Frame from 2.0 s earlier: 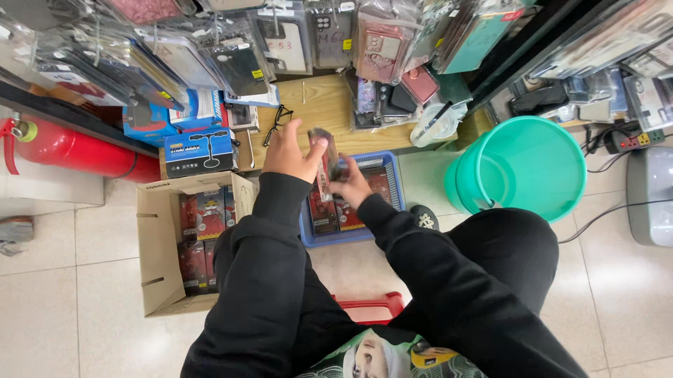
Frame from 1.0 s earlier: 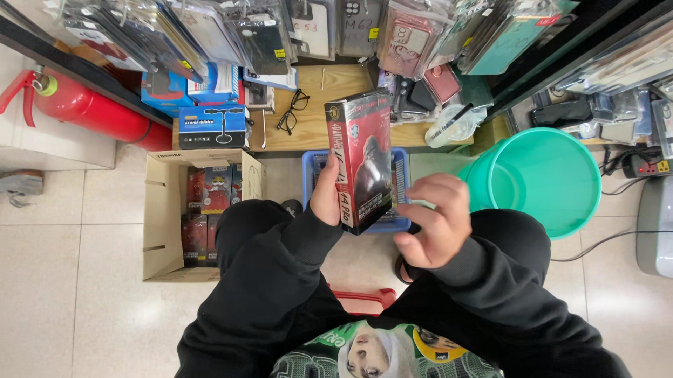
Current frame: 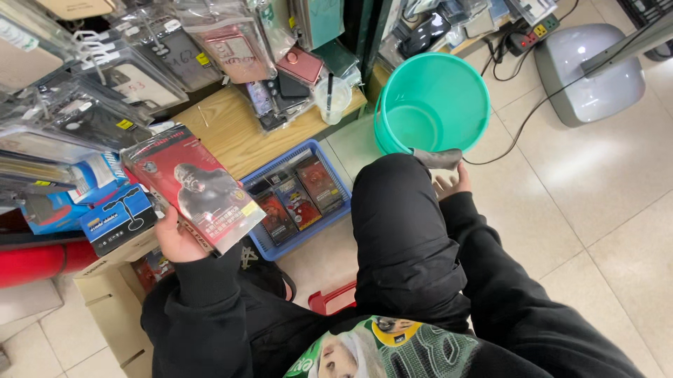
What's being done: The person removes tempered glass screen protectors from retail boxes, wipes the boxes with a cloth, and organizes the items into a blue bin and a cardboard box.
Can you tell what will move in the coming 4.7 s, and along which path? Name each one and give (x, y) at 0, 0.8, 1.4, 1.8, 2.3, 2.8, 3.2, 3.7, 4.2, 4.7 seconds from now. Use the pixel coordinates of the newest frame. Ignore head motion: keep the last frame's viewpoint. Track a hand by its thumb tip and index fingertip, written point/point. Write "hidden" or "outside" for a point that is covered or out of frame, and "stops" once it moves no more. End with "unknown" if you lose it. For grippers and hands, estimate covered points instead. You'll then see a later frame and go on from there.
red and black tempered glass box: (193, 190) (212, 198) (192, 184) (224, 174) (260, 214) (199, 189) (224, 192) (197, 193) (252, 225) (190, 197)
gray cleaning cloth: (437, 159) (452, 111) (238, 116) (214, 218) (209, 158) (204, 202) (213, 209) (214, 239) (203, 182) (208, 206)
left hand: (173, 193)/(192, 168) (176, 211)/(209, 173) (154, 189)/(185, 160) (198, 199)/(224, 172) (230, 209)/(241, 170) (170, 206)/(196, 173) (213, 215)/(218, 187) (158, 217)/(220, 176) (207, 220)/(233, 175) (156, 210)/(186, 177)
right hand: (460, 160)/(453, 177) (460, 99)/(457, 91) (241, 147)/(235, 136) (229, 277)/(183, 231) (226, 200)/(192, 145) (241, 270)/(191, 232) (235, 259)/(194, 223) (239, 307)/(192, 271) (226, 230)/(183, 188) (242, 227)/(199, 197)

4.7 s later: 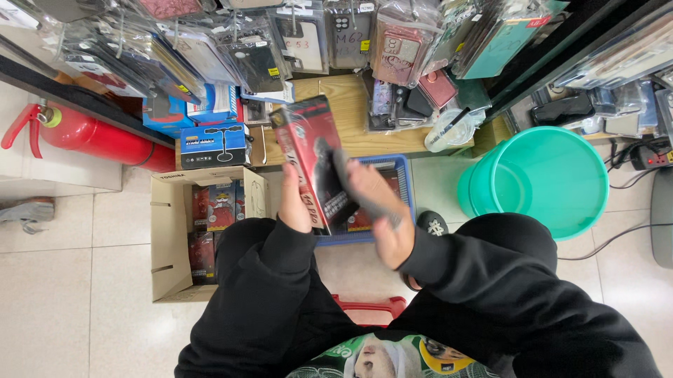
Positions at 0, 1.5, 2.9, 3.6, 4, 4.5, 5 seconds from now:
red and black tempered glass box: (316, 166) (335, 191) (312, 174) (354, 201) (344, 186) (354, 208) (343, 187)
gray cleaning cloth: (360, 189) (352, 185) (382, 201) (371, 155) (408, 153) (369, 161) (403, 153)
left hand: (287, 165)/(317, 146) (325, 179)/(308, 147) (324, 175)/(274, 133) (379, 220)/(324, 146) (360, 198)/(311, 145) (368, 214)/(329, 148) (360, 191)/(314, 143)
right hand: (385, 224)/(351, 176) (365, 243)/(334, 189) (433, 171)/(372, 170) (382, 199)/(357, 144) (423, 154)/(406, 128) (384, 202)/(356, 158) (421, 159)/(399, 144)

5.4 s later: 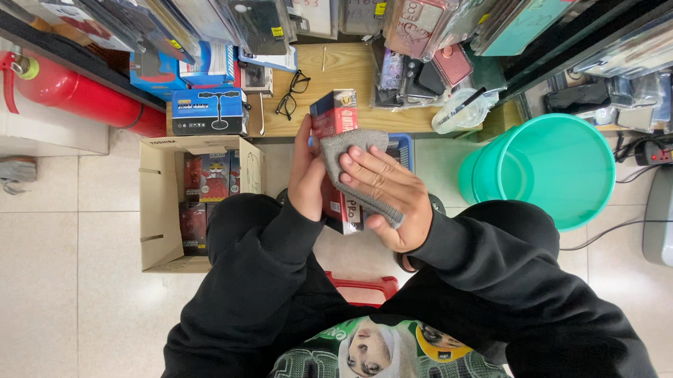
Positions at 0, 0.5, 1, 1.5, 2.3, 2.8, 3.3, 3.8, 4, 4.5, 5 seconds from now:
red and black tempered glass box: (336, 163) (328, 147) (335, 159) (308, 137) (301, 133) (314, 142) (312, 142) (284, 126) (289, 131) (328, 147) (342, 164)
gray cleaning cloth: (357, 168) (349, 184) (371, 170) (359, 199) (354, 197) (377, 165) (382, 182) (348, 205) (349, 196) (385, 162) (373, 146)
left hand: (318, 146)/(300, 113) (312, 146)/(291, 107) (331, 147)/(299, 110) (299, 130)/(269, 109) (302, 128)/(253, 105) (325, 135)/(255, 103) (321, 133)/(254, 101) (288, 124)/(252, 111) (297, 129)/(262, 107) (328, 140)/(301, 119) (358, 156)/(320, 122)
right hand: (372, 227)/(341, 177) (362, 234)/(334, 182) (385, 207)/(355, 158) (384, 254)/(341, 204) (366, 249)/(334, 204) (410, 194)/(361, 153) (398, 170)/(367, 163) (352, 255)/(328, 200) (346, 246)/(327, 191) (412, 143)/(399, 143) (388, 187)/(356, 131)

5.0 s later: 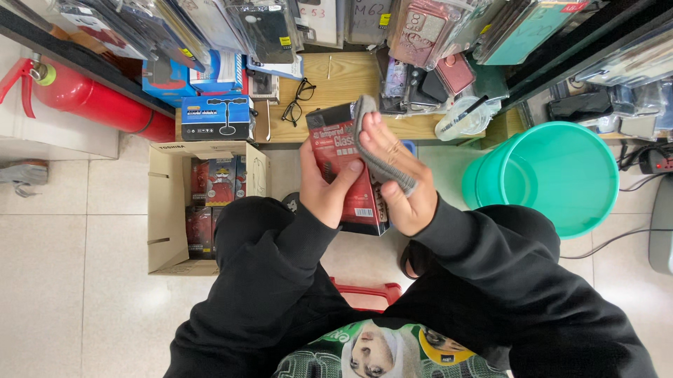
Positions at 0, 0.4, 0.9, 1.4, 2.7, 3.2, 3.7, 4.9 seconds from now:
red and black tempered glass box: (346, 169) (319, 146) (302, 135) (285, 143) (327, 149) (378, 204) (315, 128) (352, 176)
gray cleaning cloth: (375, 150) (360, 181) (389, 185) (355, 204) (341, 194) (398, 140) (378, 195) (377, 175)
left hand: (361, 161)/(325, 128) (324, 141)/(294, 118) (299, 124)/(272, 107) (268, 141)/(296, 119) (300, 135)/(326, 115) (385, 217)/(377, 172) (290, 138)/(310, 119) (337, 169)/(344, 140)
right hand: (389, 189)/(359, 136) (379, 225)/(339, 177) (433, 180)/(371, 161) (397, 245)/(344, 203) (343, 243)/(322, 191) (409, 158)/(405, 105) (401, 278)/(362, 214) (388, 228)/(366, 179)

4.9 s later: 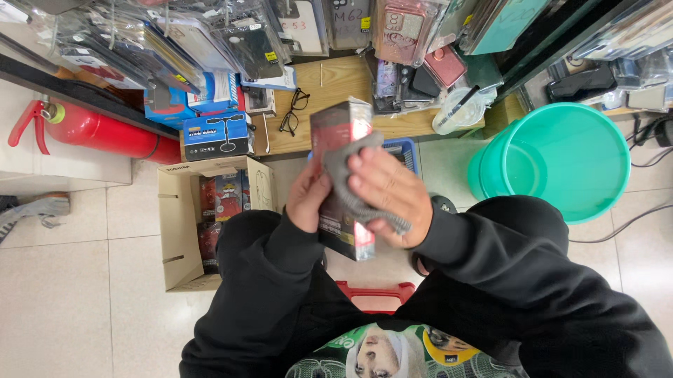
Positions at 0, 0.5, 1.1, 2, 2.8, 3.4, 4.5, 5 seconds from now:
red and black tempered glass box: (341, 181) (348, 172) (345, 171) (345, 187) (370, 209) (310, 158) (332, 214) (305, 180)
gray cleaning cloth: (357, 178) (397, 140) (379, 165) (379, 176) (381, 146) (333, 216) (428, 191) (312, 241)
left hand: (325, 175)/(331, 145) (334, 166)/(331, 144) (349, 178)/(313, 136) (361, 177)/(356, 142) (350, 188)/(369, 158) (276, 173)/(298, 141) (289, 200)/(328, 178) (264, 185)/(314, 169)
right hand: (373, 229)/(348, 183) (402, 109)/(390, 108) (380, 201)/(376, 143) (401, 210)/(360, 148) (387, 171)/(375, 117) (329, 293)/(301, 241) (463, 227)/(413, 153) (316, 287)/(288, 235)

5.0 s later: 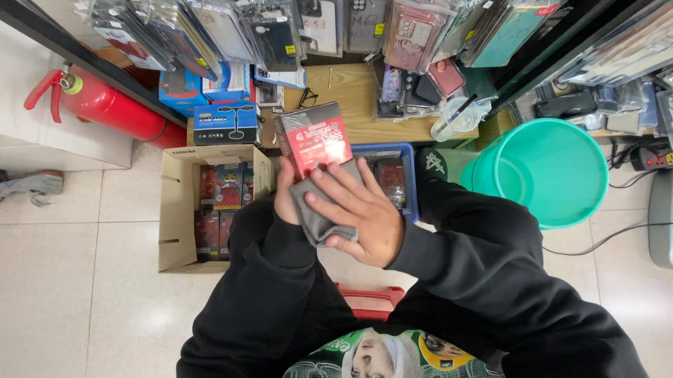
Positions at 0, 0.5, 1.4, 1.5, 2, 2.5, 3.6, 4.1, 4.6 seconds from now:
red and black tempered glass box: (319, 158) (330, 181) (377, 150) (385, 150) (406, 176) (387, 173) (373, 205) (362, 182) (331, 165)
gray cleaning cloth: (327, 204) (401, 158) (388, 76) (409, 86) (468, 172) (434, 153) (424, 184) (434, 153) (382, 181)
left hand: (279, 159)/(328, 148) (298, 162)/(329, 150) (367, 116)/(389, 90) (378, 133)/(401, 114) (386, 222)/(398, 155) (393, 207)/(382, 139) (392, 227)/(403, 179) (328, 184)/(357, 144) (289, 151)/(335, 132)
right hand: (328, 246)/(305, 197) (452, 134)/(441, 142) (387, 109)/(391, 47) (417, 97)/(412, 43) (502, 233)/(455, 157) (479, 146)/(427, 132) (450, 265)/(406, 214) (471, 120)/(423, 114) (396, 227)/(377, 165)

